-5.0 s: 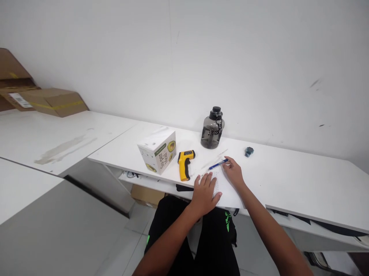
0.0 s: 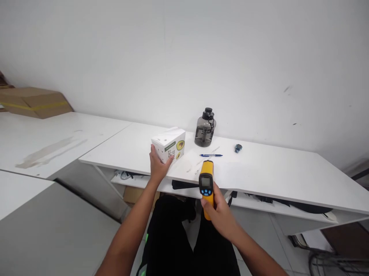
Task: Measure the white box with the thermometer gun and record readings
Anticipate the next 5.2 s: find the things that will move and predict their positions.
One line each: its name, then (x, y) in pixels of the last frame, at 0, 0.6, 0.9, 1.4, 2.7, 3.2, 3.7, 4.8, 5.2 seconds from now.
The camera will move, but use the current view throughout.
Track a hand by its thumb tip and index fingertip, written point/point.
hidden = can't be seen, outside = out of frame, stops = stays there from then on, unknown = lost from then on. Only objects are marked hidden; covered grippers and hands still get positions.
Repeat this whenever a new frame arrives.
yellow thermometer gun: (207, 185) (185, 163) stops
blue pen: (211, 156) (211, 156) (209, 156) (228, 150) (224, 165) (224, 165) (224, 165) (225, 165) (214, 160)
white record sheet: (227, 174) (227, 174) (227, 174) (224, 180) (221, 186) (220, 187) (220, 187) (220, 187) (219, 174)
left hand: (173, 157)/(151, 145) (172, 157)/(150, 144) (172, 156)/(150, 144) (220, 187)/(218, 174) (211, 190)/(212, 180) (211, 190)/(212, 181) (211, 190)/(213, 181) (212, 189)/(213, 180) (212, 175)/(210, 165)
right hand: (202, 196)/(206, 176) (178, 159)/(188, 153) (214, 155)/(214, 152) (227, 153)/(225, 152) (213, 164)/(215, 171) (213, 164)/(214, 171) (213, 164)/(215, 171) (215, 160)/(215, 168) (208, 156)/(209, 157)

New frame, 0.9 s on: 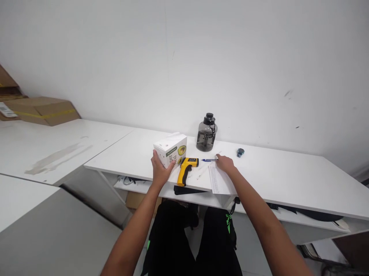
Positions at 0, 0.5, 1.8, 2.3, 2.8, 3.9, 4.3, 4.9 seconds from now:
blue pen: (211, 160) (231, 155) (226, 169) (226, 170) (226, 169) (227, 170) (217, 164) (210, 160)
white record sheet: (222, 180) (226, 186) (223, 191) (223, 193) (223, 193) (223, 193) (221, 180) (220, 193)
left hand: (174, 161)/(152, 149) (222, 193)/(221, 180) (213, 196)/(215, 186) (213, 196)/(215, 186) (213, 196)/(215, 186) (215, 195)/(216, 185) (214, 181)/(212, 170) (169, 156)/(159, 151)
right hand: (216, 160)/(216, 157) (229, 157)/(227, 156) (215, 169)/(217, 176) (215, 169)/(217, 176) (215, 169)/(217, 176) (217, 165)/(217, 173) (210, 160)/(211, 162) (218, 161)/(218, 158)

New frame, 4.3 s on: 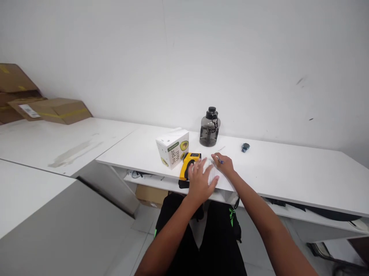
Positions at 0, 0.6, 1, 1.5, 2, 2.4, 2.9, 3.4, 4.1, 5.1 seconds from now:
white avocado-print box: (174, 148) (172, 149) (173, 148) (171, 148) (172, 149) (174, 181) (184, 204) stops
yellow thermometer gun: (188, 163) (188, 163) (188, 163) (191, 162) (192, 163) (206, 214) (223, 245) (222, 248) (223, 249) (224, 252)
white record sheet: (221, 175) (215, 187) stops
left hand: (215, 176)/(213, 165) (171, 151)/(162, 146) (171, 151)/(162, 146) (171, 152)/(162, 147) (170, 152)/(162, 147) (159, 174)/(160, 167) (161, 206)/(166, 178) (161, 214)/(165, 181) (158, 223)/(161, 183) (156, 228)/(160, 185)
right hand: (213, 155)/(214, 157) (221, 156)/(222, 153) (179, 167)/(190, 170) (186, 174)/(193, 174) (191, 170)/(194, 169) (210, 241)/(204, 202) outside/(214, 223) outside/(212, 223) outside/(213, 227) outside/(216, 234)

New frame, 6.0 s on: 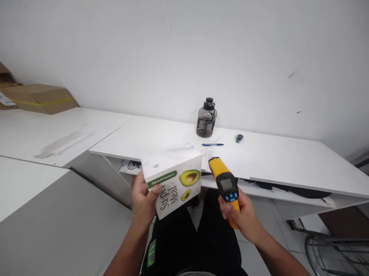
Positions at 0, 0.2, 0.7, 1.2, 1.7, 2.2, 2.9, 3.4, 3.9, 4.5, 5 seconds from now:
white avocado-print box: (172, 184) (166, 184) (168, 184) (166, 184) (161, 138) (165, 133) stops
yellow thermometer gun: (225, 186) (230, 177) (227, 176) (225, 177) (216, 179) (188, 147) (180, 149) stops
blue pen: (213, 145) (213, 145) (213, 145) (213, 145) (213, 145) (213, 145) (205, 144) (221, 146) stops
left hand: (158, 185)/(152, 168) (152, 185)/(148, 173) (155, 185)/(150, 173) (152, 185)/(149, 173) (162, 140)/(147, 135) (170, 138)/(154, 135) stops
right hand: (222, 204)/(218, 186) (223, 189)/(223, 180) (220, 187)/(221, 178) (219, 187)/(219, 179) (214, 186)/(221, 171) (183, 151)/(190, 142) (206, 144)/(207, 137) (213, 141)/(214, 147) (214, 146)/(217, 152) stops

